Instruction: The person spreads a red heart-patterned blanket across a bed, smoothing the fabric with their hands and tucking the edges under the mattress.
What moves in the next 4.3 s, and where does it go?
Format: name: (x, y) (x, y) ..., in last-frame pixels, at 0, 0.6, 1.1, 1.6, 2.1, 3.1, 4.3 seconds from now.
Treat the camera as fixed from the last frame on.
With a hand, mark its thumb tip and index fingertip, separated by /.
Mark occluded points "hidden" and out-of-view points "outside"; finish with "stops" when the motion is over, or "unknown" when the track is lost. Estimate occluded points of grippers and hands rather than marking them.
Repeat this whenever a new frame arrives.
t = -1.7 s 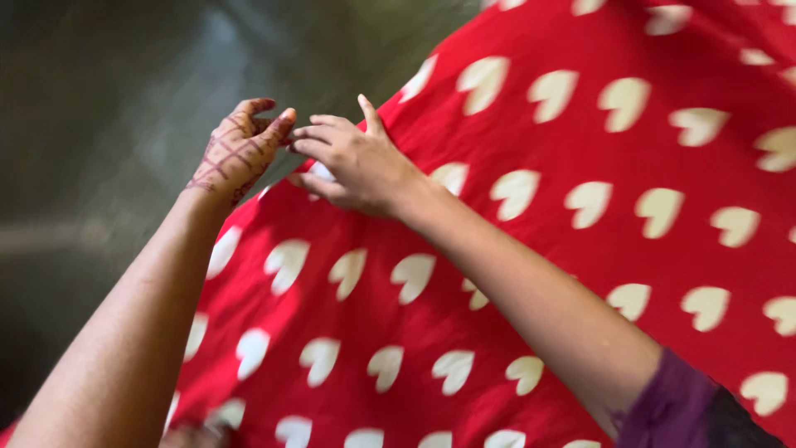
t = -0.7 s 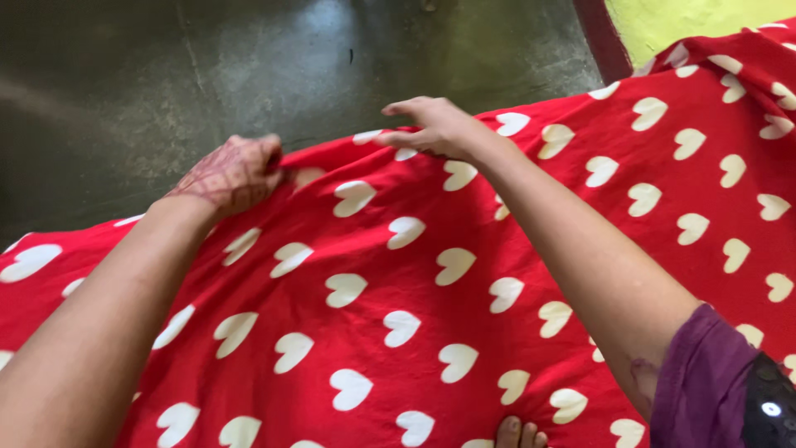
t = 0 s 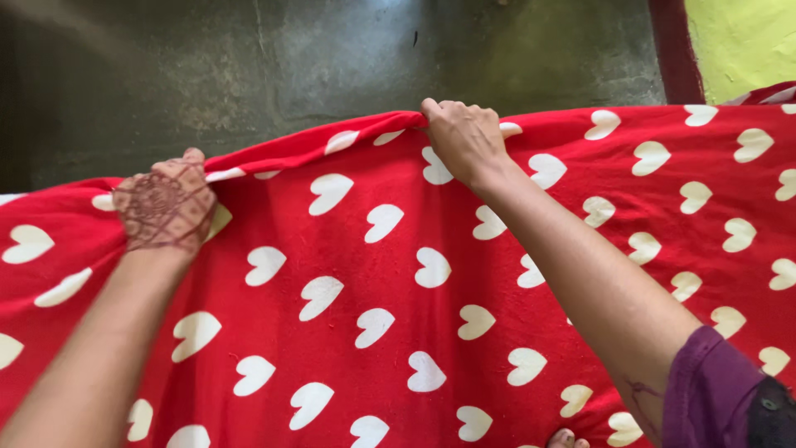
red blanket with white hearts: (410, 292) (389, 289) (379, 323) (347, 325) (210, 362) (137, 354) (35, 421)
left hand: (208, 186)/(195, 175) (194, 147)/(183, 115) (353, 278)/(356, 228) (267, 223)/(247, 169) outside outside outside
right hand: (440, 120)/(437, 117) (421, 124)/(430, 97) (365, 266)/(337, 217) (367, 202)/(372, 143) (205, 255)/(174, 195) (136, 210)/(126, 156) (105, 181)/(110, 161)

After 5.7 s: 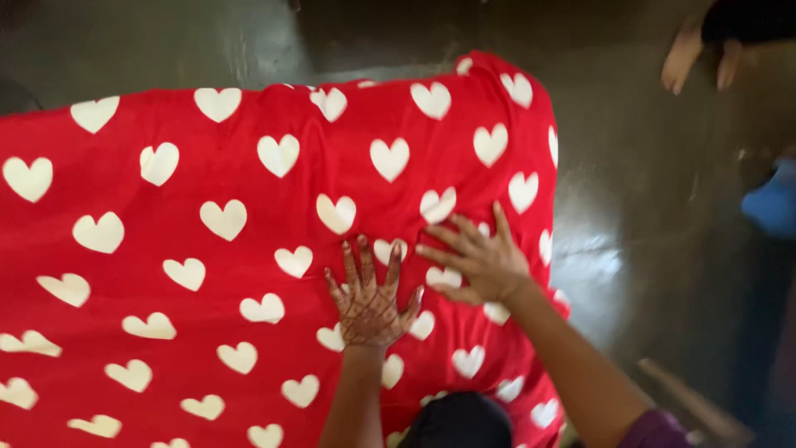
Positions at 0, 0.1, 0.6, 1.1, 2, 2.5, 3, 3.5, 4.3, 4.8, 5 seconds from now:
red blanket with white hearts: (274, 268) (274, 268) (274, 268) (274, 268) (274, 268) (274, 268) (274, 268) (274, 268) (356, 426) (390, 427) (385, 445)
left hand: (417, 292)/(393, 245) (419, 301)/(393, 255) (407, 272)/(382, 237) (430, 308)/(389, 305) (440, 319)/(405, 335) (463, 311)/(428, 339) (463, 313)/(429, 340) (463, 311)/(428, 340) (497, 321)/(477, 326) (508, 265)/(513, 265) (504, 278)/(504, 262)
right hand: (434, 293)/(418, 248) (437, 304)/(422, 259) (429, 277)/(417, 240) (456, 311)/(426, 280) (456, 302)/(433, 276) (484, 268)/(443, 258) (482, 271)/(440, 259) (469, 261)/(425, 249) (507, 239)/(495, 216) (548, 233)/(545, 237) (528, 225)/(527, 235)

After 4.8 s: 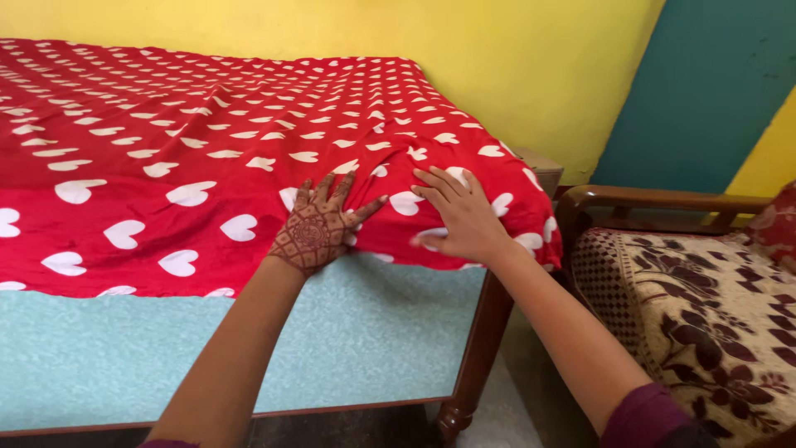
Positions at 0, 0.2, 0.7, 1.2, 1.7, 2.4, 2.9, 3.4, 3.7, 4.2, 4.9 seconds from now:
red blanket with white hearts: (249, 149) (234, 146) (231, 132) (251, 142) (276, 150) (287, 153) (265, 153) (243, 151) (239, 149) (228, 149) (215, 148)
left hand: (362, 246)/(382, 193) (357, 217)/(385, 194) (412, 211)/(418, 206) (423, 229)/(417, 224) (400, 181)/(385, 160) (399, 187)/(386, 162) (402, 204)/(389, 172) (373, 182)/(357, 180) (347, 195)/(329, 167) (324, 196)/(319, 196) (325, 203)/(317, 205)
right hand: (411, 235)/(418, 188) (418, 229)/(418, 189) (490, 200)/(496, 190) (521, 162)/(518, 168) (524, 171)/(535, 191) (559, 216)/(567, 229) (560, 218)/(568, 216) (399, 196)/(405, 166) (398, 207)/(401, 173) (403, 202)/(410, 175) (403, 213)/(411, 185)

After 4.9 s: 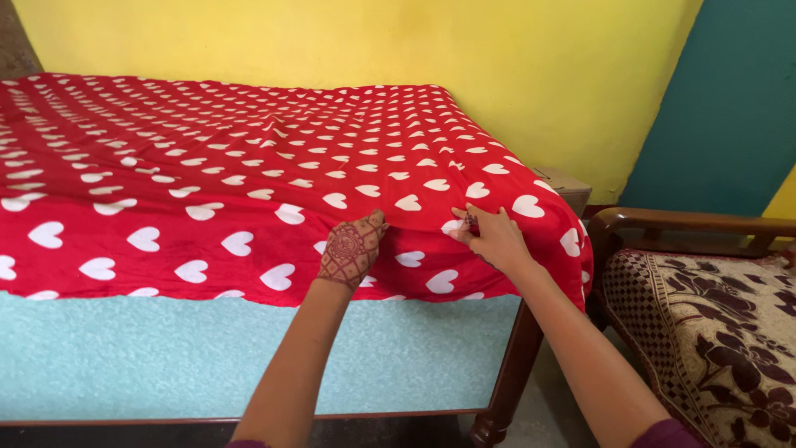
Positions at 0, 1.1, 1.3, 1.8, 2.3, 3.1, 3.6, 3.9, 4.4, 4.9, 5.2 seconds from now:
red blanket with white hearts: (280, 174) (256, 165) (274, 169) (259, 166) (215, 181) (235, 177) (237, 174) (250, 176) (268, 170) (284, 166) (290, 163)
left hand: (384, 224)/(377, 225) (336, 166)/(323, 165) (295, 150)/(286, 150) (278, 177)/(253, 168) (267, 233)/(245, 200) (255, 236)/(261, 231) (258, 245)/(261, 243) (302, 233)/(300, 228) (336, 215)/(327, 207) (337, 214)/(325, 205) (340, 200)/(337, 190)
right hand: (451, 233)/(456, 208) (383, 169)/(393, 161) (326, 158)/(335, 147) (297, 188)/(295, 173) (296, 271)/(279, 218) (373, 231)/(374, 211) (396, 252)/(385, 224) (452, 228)/(447, 220) (446, 232)/(447, 210) (441, 224)/(441, 196) (444, 219)/(419, 221)

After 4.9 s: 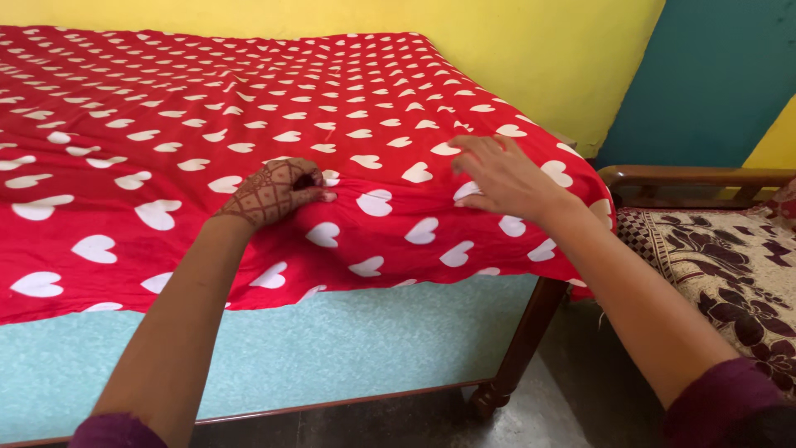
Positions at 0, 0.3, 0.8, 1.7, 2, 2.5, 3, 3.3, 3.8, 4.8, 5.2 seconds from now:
red blanket with white hearts: (261, 143) (269, 139) (281, 131) (286, 117) (283, 118) (300, 125) (357, 116) (356, 122) (331, 120) (254, 126) (193, 126)
left hand: (333, 199)/(315, 188) (335, 182)/(329, 170) (346, 190)/(381, 169) (325, 203)/(375, 176) (363, 226)/(367, 217) (462, 163)/(433, 141) (523, 188)/(492, 131) (530, 173)/(493, 118) (536, 212)/(507, 146) (332, 175)/(304, 157) (155, 201)/(134, 174)
right hand: (457, 205)/(456, 172) (459, 198)/(430, 202) (455, 150)/(418, 157) (468, 174)/(421, 181) (511, 201)/(467, 196) (569, 232)/(591, 150) (571, 191)/(595, 146) (605, 157)/(597, 144) (603, 177)/(596, 169) (463, 171)/(471, 149) (443, 155)/(471, 156)

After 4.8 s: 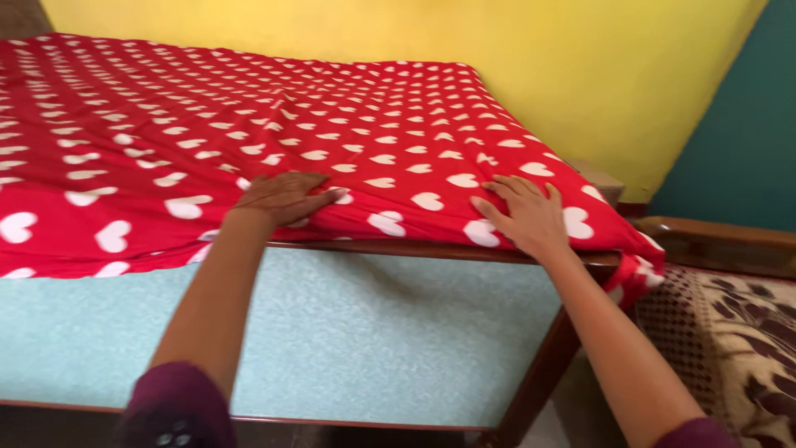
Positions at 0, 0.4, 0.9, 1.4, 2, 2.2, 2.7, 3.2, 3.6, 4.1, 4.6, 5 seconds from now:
red blanket with white hearts: (280, 143) (228, 138) (141, 142) (90, 140) (107, 133) (106, 130) (90, 150) (92, 149) (92, 149) (91, 137) (92, 135) (91, 126)
left hand: (345, 196)/(325, 176) (184, 203)/(174, 175) (83, 205)/(102, 182) (55, 170)/(52, 172) (42, 177)/(47, 183) (54, 211)/(62, 172) (47, 229)/(52, 198) (53, 216)/(60, 201) (63, 232)/(74, 207) (69, 199)/(97, 182) (89, 249)/(100, 212) (76, 195)/(98, 174)
right hand: (477, 205)/(490, 184) (461, 187)/(492, 191) (139, 189)/(183, 172) (159, 179)/(182, 183) (102, 197)/(134, 192) (106, 226)/(130, 188) (112, 209)/(134, 198) (137, 230)/(119, 219) (132, 225)/(124, 215) (137, 191)/(131, 190) (144, 172)/(135, 171) (145, 167)/(134, 169)

